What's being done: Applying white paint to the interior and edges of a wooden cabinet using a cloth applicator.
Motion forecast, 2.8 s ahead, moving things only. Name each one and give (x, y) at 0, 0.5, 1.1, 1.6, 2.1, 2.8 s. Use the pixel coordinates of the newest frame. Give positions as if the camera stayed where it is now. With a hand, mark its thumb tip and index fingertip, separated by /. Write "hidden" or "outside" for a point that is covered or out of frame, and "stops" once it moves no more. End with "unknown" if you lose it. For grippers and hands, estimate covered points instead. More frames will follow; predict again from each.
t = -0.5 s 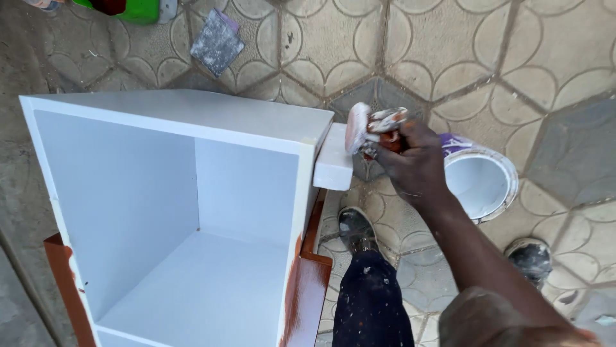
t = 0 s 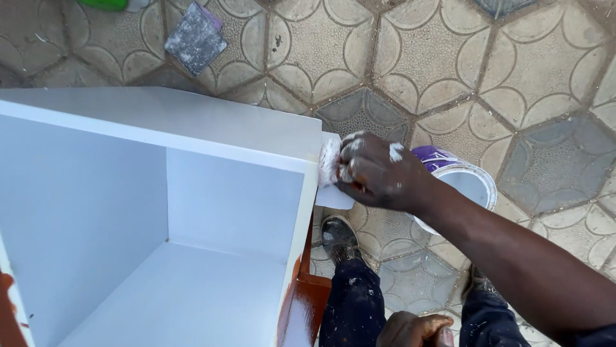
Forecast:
paint-soaked cloth applicator: (332, 162) (416, 154) (431, 175) (440, 187) (444, 216) (458, 220)
left hand: (446, 327)/(449, 322) (427, 288)/(431, 285) (438, 256)/(439, 257) (438, 259)/(438, 260) (419, 247)/(423, 251) (448, 181)/(452, 200)
right hand: (335, 179)/(350, 171) (425, 158)/(431, 151) (437, 188)/(434, 192) (441, 184)/(434, 192) (437, 200)/(433, 210) (424, 200)/(445, 221)

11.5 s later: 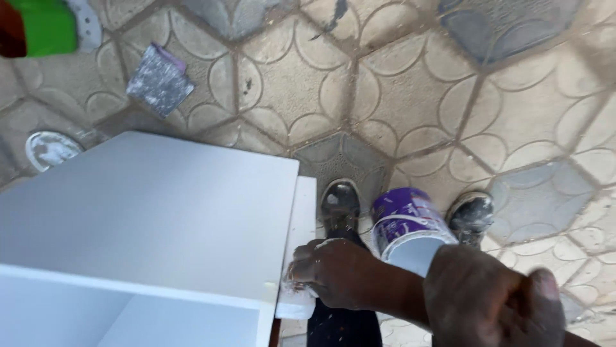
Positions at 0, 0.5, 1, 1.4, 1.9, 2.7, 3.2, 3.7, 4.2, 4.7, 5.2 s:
paint-soaked cloth applicator: (294, 278) (301, 227) outside outside (408, 277) (406, 269) (406, 263) (411, 262) (413, 270) (404, 295) (331, 219)
right hand: (301, 261)/(302, 266) (300, 236)/(295, 234) outside outside (407, 286)/(411, 271) (409, 233)/(408, 235) (408, 254)/(406, 262) (414, 264)/(414, 253) (419, 263)/(407, 262) (403, 282)/(399, 286) (332, 221)/(328, 209)

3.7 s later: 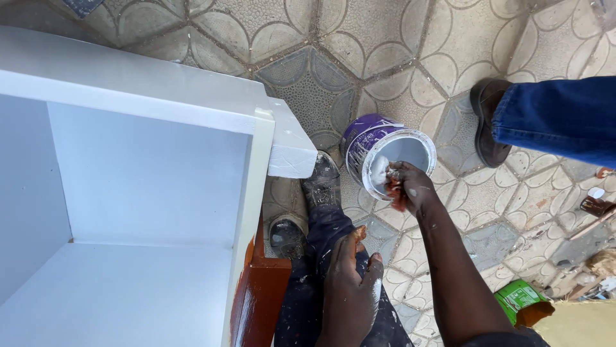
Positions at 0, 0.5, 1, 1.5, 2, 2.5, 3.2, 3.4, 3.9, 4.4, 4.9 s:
paint-soaked cloth applicator: (387, 176) (391, 181) (392, 191) (316, 85) (278, 85) (286, 101) (293, 109) (281, 87) (284, 88) (335, 146) (317, 147)
left hand: (375, 256)/(360, 231) (380, 260)/(370, 232) (388, 273)/(378, 245) (437, 173)/(448, 161) (422, 75)/(436, 57) (370, 181)/(362, 169) (353, 170)/(344, 155) (358, 174)/(348, 162) (361, 186)/(355, 173) (335, 218)/(329, 211) (281, 255)/(291, 234)
right hand: (391, 177)/(389, 166) (396, 171)/(384, 175) (389, 177)/(384, 183) (320, 83)/(311, 77) (285, 88)/(274, 90) (300, 111)/(278, 104) (317, 111)/(284, 104) (289, 90)/(279, 92) (292, 92)/(286, 104) (334, 147)/(336, 139) (319, 133)/(318, 141)

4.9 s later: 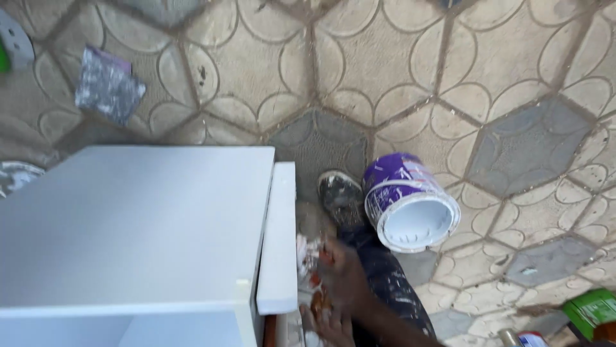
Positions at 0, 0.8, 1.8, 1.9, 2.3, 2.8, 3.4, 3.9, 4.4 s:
paint-soaked cloth applicator: (310, 256) (307, 183) (276, 328) outside outside (322, 275) (434, 262) (434, 240) (433, 220)
left hand: (303, 313)/(311, 295) (331, 306)/(338, 291) outside outside outside outside (500, 320)/(492, 291) (497, 295)/(485, 271) (501, 283)/(488, 267)
right hand: (312, 241)/(311, 249) (312, 180)/(309, 189) (285, 344)/(286, 331) outside outside/(325, 344) (296, 275)/(309, 269) (439, 265)/(437, 258) (400, 199)/(406, 205) (428, 224)/(423, 220)

